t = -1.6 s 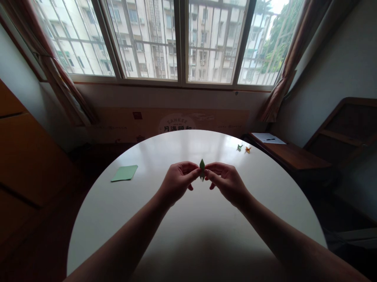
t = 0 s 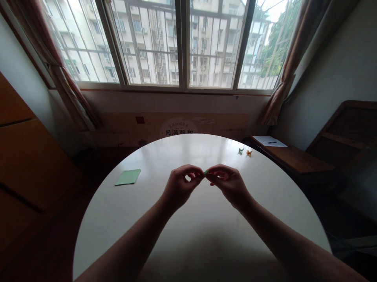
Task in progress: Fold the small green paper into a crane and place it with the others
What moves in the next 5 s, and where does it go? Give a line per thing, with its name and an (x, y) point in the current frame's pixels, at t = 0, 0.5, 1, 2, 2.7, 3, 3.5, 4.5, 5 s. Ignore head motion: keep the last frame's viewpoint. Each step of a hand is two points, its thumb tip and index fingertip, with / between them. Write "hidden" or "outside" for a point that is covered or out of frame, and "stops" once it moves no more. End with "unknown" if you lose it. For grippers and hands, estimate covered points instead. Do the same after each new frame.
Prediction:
right hand: (205, 178)/(207, 174) (207, 175)/(204, 174) (205, 178)/(206, 169) (204, 176)/(203, 175) (202, 181)/(203, 181) (201, 183)/(201, 182) (201, 183)/(202, 184) (206, 178)/(207, 172) (207, 175)/(206, 174)

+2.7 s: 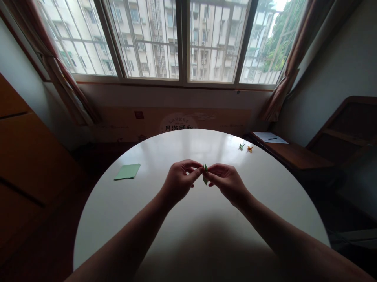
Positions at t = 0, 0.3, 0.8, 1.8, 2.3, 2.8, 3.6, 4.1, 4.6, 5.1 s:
small green folded paper: (205, 173) (204, 174) (205, 174) (209, 166) (206, 167) (207, 169) (206, 170) (207, 173) (206, 175) (206, 178)
right hand: (203, 175)/(203, 175) (201, 177)/(202, 177) (202, 177)/(202, 179) (207, 173)/(207, 166) (208, 169)/(206, 169) (207, 170)/(207, 169) (206, 172)/(206, 170) (206, 174)/(204, 173) (204, 176)/(204, 174) (204, 177)/(205, 177)

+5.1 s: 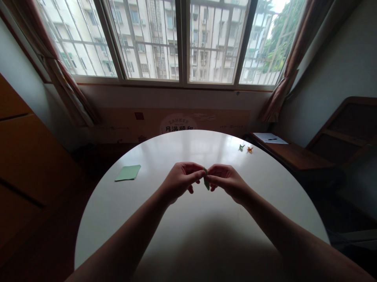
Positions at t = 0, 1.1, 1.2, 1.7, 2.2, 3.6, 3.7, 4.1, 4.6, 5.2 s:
right hand: (205, 178)/(205, 178) (204, 174)/(204, 176) (204, 174)/(205, 176) (204, 178)/(206, 178) (204, 179)/(204, 180) (206, 173)/(206, 178) (206, 172)/(206, 178) (206, 172)/(205, 176) (210, 170)/(209, 175) (209, 173)/(208, 176)

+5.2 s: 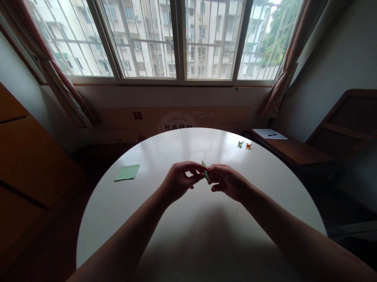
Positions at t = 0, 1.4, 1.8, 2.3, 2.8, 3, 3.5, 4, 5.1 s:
small green folded paper: (206, 172) (202, 169) (202, 169) (202, 169) (202, 168) (203, 168) (202, 168) (201, 169) (203, 165)
left hand: (205, 176)/(207, 173) (203, 170)/(200, 169) (203, 169)/(201, 169) (203, 168)/(203, 164) (202, 169)/(202, 169) (203, 168)/(202, 168) (203, 169)/(200, 166) (205, 168)/(200, 165) (204, 168)/(203, 168)
right hand: (206, 170)/(205, 174) (202, 172)/(201, 169) (202, 171)/(202, 169) (202, 171)/(202, 169) (203, 170)/(201, 167) (205, 168)/(200, 166) (204, 171)/(204, 167) (201, 172)/(207, 163) (203, 169)/(203, 167)

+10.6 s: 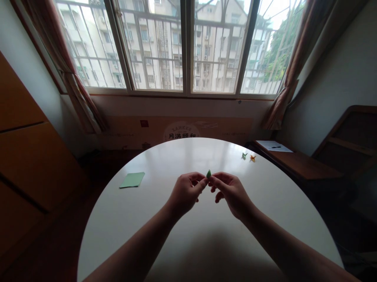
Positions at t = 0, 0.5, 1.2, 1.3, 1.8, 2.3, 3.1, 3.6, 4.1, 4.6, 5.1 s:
left hand: (211, 180)/(210, 184) (211, 180)/(210, 183) (208, 183)/(207, 183) (208, 182)/(208, 183) (205, 182)/(208, 182) (206, 179)/(208, 181) (212, 179)/(203, 178) (213, 178)/(207, 174) (212, 179)/(208, 173) (210, 177)/(209, 180) (209, 178)/(209, 177)
right hand: (210, 179)/(208, 181) (208, 180)/(206, 181) (206, 180)/(207, 182) (208, 180)/(207, 182) (207, 182)/(205, 181) (209, 180)/(206, 180) (210, 182)/(211, 180) (210, 182)/(216, 173) (210, 181)/(207, 180) stops

